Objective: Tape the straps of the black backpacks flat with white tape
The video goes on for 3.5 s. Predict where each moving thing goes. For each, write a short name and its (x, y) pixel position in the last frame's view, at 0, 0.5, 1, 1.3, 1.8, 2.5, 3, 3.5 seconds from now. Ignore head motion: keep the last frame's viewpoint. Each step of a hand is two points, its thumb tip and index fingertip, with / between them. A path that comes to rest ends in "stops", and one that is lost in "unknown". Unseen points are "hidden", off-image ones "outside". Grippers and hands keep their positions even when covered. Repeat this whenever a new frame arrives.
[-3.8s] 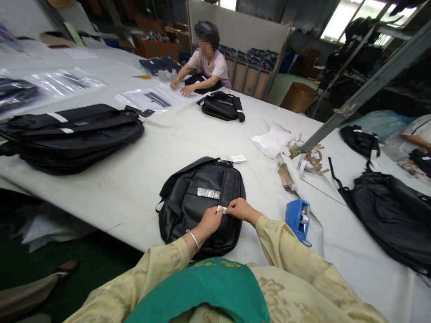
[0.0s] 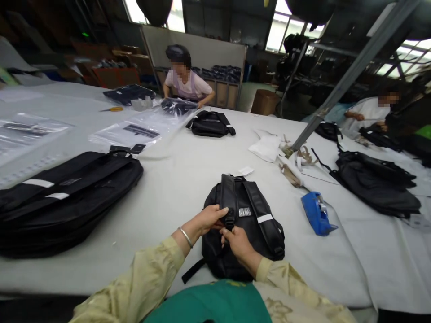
left hand: (231, 209)/(226, 214) (235, 202)/(231, 207) (231, 194)/(228, 199) (226, 189)/(225, 193) (222, 187)/(222, 193) (213, 174)/(214, 180) (209, 175)/(209, 182) (214, 239)/(215, 246)
right hand: (222, 227)/(221, 232) (237, 219)/(235, 222) (233, 220)/(230, 220) (227, 214)/(227, 215) (225, 203)/(225, 202) (223, 235)/(225, 237) (216, 217)/(212, 215) (227, 221)/(217, 209)

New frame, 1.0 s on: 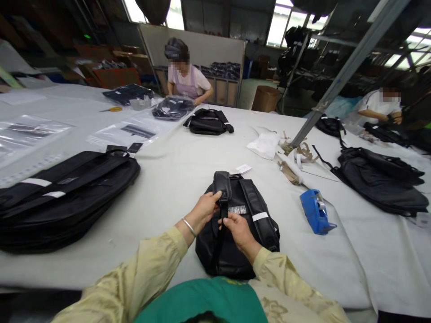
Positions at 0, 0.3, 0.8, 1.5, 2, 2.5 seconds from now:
left hand: (223, 192)/(220, 197) (218, 187)/(217, 191) (214, 185)/(214, 191) (204, 172)/(205, 178) (199, 173)/(200, 180) (206, 237)/(207, 244)
right hand: (224, 219)/(222, 219) (218, 212)/(218, 214) (216, 202)/(216, 201) (216, 234)/(218, 236) (207, 216)/(204, 214) (221, 220)/(210, 208)

